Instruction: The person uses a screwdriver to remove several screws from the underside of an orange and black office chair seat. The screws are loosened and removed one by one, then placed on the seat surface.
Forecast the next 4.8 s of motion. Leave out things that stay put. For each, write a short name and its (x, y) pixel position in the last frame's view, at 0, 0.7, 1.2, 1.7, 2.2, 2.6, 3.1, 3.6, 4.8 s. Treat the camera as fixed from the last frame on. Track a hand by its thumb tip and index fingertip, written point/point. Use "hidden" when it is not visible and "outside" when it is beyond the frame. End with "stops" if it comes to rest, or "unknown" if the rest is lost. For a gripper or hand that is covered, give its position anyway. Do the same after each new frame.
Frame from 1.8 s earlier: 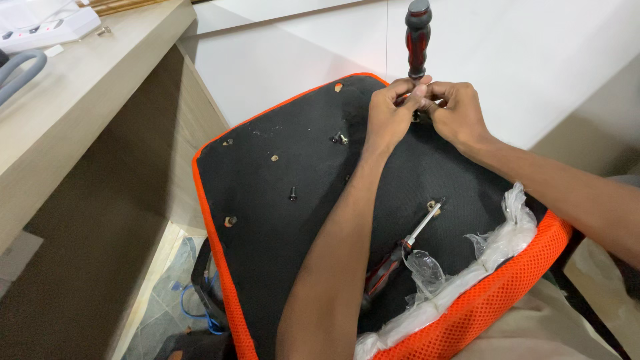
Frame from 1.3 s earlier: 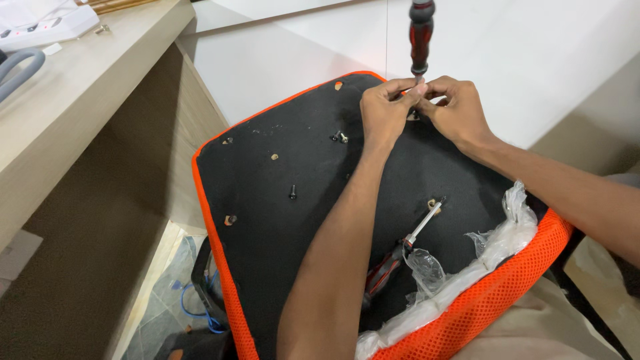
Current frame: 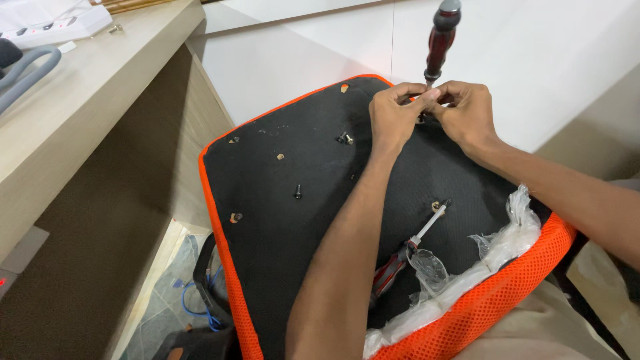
red and black screwdriver: (435, 62) (429, 58) (438, 61) (438, 57) (440, 58) (456, 56) (440, 56) stops

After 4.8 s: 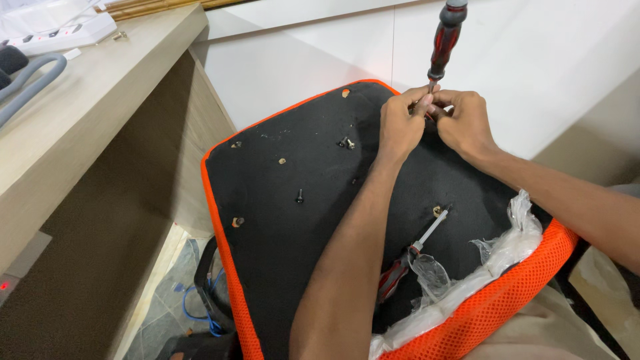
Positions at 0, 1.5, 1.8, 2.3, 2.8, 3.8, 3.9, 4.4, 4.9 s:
red and black screwdriver: (439, 62) (428, 61) (445, 65) (449, 57) (487, 53) (482, 59) (481, 58) (484, 67) (460, 66)
orange and black chair seat: (383, 225) (383, 225) (383, 225) (383, 225) (383, 225) (383, 225) (383, 225) (386, 224) (415, 225)
black screw: hidden (422, 120) (423, 121) (422, 115) hidden hidden hidden (487, 146) (487, 146)
left hand: (431, 96)/(436, 84) (430, 92)/(425, 87) (437, 94)/(430, 88) (419, 121)/(422, 101) (423, 113)/(419, 114) (372, 111)/(372, 113) (370, 112)/(371, 113) (350, 99)/(341, 99) (359, 97)/(339, 95)
right hand: (431, 107)/(424, 102) (426, 107)/(422, 105) (430, 103)/(427, 98) (429, 100)/(424, 91) (454, 87)/(451, 86) (447, 94)/(444, 90) (445, 95)/(444, 91) (444, 100)/(441, 104) (423, 108)/(419, 110)

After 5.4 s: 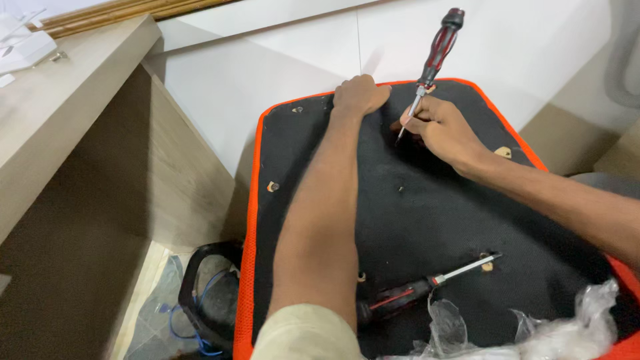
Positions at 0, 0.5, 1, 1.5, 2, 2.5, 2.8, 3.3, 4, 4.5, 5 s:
red and black screwdriver: (430, 72) (419, 80) (376, 65) (343, 60) (289, 74) (279, 70) (266, 67) (270, 64) (294, 61) (303, 55) (317, 48)
orange and black chair seat: (425, 235) (415, 223) (403, 218) (413, 222) (391, 226) (387, 195) stops
black screw: (299, 109) (299, 109) (299, 109) (299, 109) (299, 109) (299, 109) (299, 109) (284, 115) hidden hidden hidden
left hand: (385, 91)/(370, 94) (332, 88)/(328, 95) (280, 99)/(279, 82) (262, 114)/(263, 118) (252, 125)/(264, 136) (261, 123)/(270, 107) (258, 107)/(263, 98) (275, 93)/(275, 83) (294, 84)/(295, 82) (307, 76)/(304, 78) (321, 69)/(325, 64)
right hand: (408, 119)/(404, 127) (397, 117)/(390, 123) (362, 103)/(358, 107) (327, 106)/(329, 109) (276, 112)/(280, 116) (271, 107)/(274, 109) (272, 107)/(273, 107) (284, 99)/(278, 99) (306, 102)/(303, 103) (312, 90)/(312, 94) (328, 82)/(321, 81)

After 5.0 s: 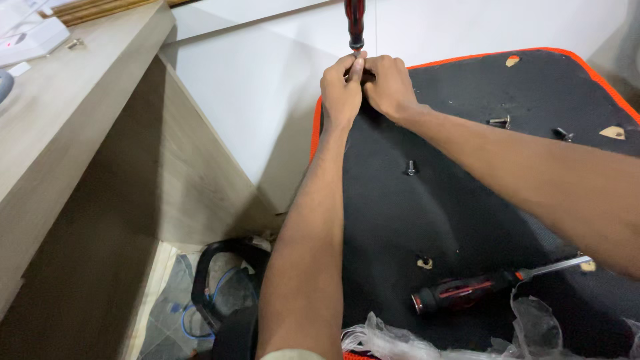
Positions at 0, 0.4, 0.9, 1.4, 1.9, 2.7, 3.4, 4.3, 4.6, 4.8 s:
red and black screwdriver: (356, 35) (368, 29) (374, 28) (375, 27) (385, 27) (375, 27) (386, 26) (374, 29) stops
left hand: (360, 59)/(364, 53) (369, 51)/(371, 47) (379, 49)/(378, 54) (379, 48)/(381, 43) (386, 52)/(380, 53) (380, 49)/(374, 45) (382, 50)/(380, 39) (382, 51)/(378, 51) (374, 50)/(380, 40) (375, 52)/(382, 43)
right hand: (368, 75)/(359, 74) (378, 68)/(372, 67) (383, 64)/(384, 65) (389, 67)/(381, 68) (382, 66)/(380, 64) (378, 68)/(376, 67) (386, 62)/(380, 61) (382, 65)/(377, 63) (385, 67)/(377, 73) (380, 67)/(374, 69)

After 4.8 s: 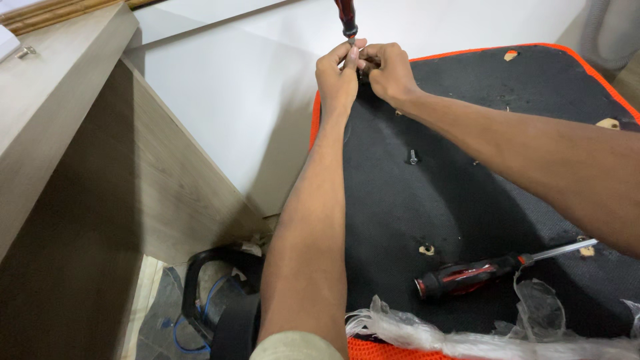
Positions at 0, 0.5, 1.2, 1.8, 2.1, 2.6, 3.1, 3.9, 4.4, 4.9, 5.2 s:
red and black screwdriver: (349, 26) (356, 24) (354, 24) (356, 23) (365, 18) (366, 16) (371, 15) (353, 19) (353, 19) (356, 21) (377, 18)

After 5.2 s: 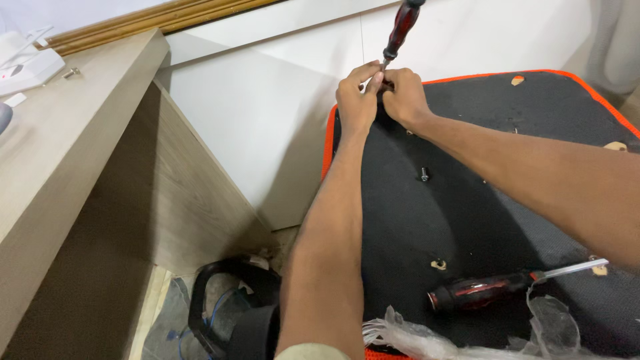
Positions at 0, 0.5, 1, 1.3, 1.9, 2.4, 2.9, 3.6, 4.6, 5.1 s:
red and black screwdriver: (393, 46) (381, 43) (377, 46) (383, 46) (384, 49) (400, 45) (456, 40) (484, 56) (485, 62) (483, 63)
left hand: (379, 76)/(381, 66) (377, 74)/(376, 68) (379, 73)/(373, 71) (379, 72)/(380, 64) (384, 73)/(376, 76) (371, 105)/(371, 87) (375, 96)/(368, 96) (379, 90)/(371, 83) (387, 99)/(375, 86) (388, 98)/(367, 91)
right hand: (389, 88)/(383, 90) (378, 85)/(378, 89) (380, 85)/(375, 88) (383, 86)/(377, 91) (380, 84)/(378, 86) (378, 82)/(375, 85) (411, 67)/(403, 73) (429, 88)/(420, 95) (428, 94)/(421, 100) (427, 96)/(420, 101)

